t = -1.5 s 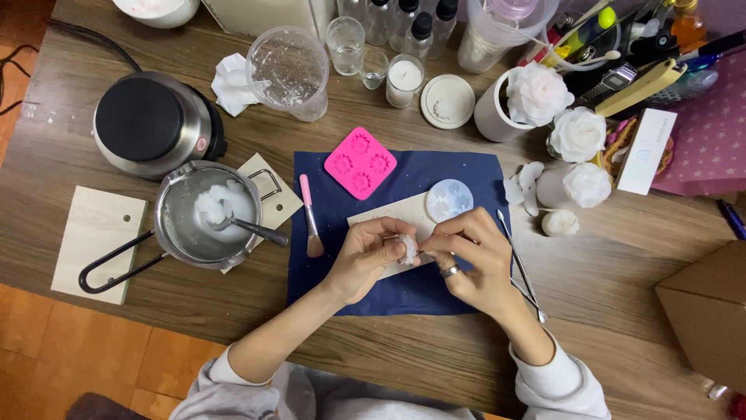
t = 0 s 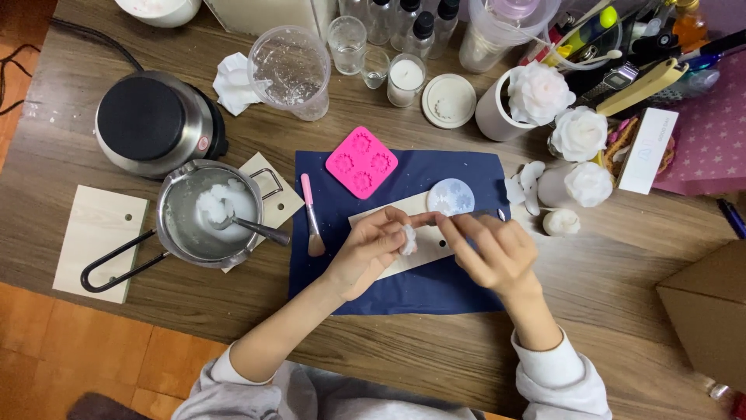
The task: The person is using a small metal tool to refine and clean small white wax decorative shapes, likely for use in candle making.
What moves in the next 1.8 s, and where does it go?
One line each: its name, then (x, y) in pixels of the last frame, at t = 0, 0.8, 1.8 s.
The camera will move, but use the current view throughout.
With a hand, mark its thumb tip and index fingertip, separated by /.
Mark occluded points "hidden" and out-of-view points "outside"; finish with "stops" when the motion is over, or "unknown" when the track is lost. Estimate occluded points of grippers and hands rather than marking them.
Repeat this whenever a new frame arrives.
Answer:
small flat metal tool: hidden (487, 204) (439, 222)
left hand: (405, 232)/(407, 223) (405, 231)/(409, 218) (412, 245)/(414, 239)
right hand: (462, 226)/(444, 220) (484, 214)/(468, 213) (439, 241)/(435, 234)

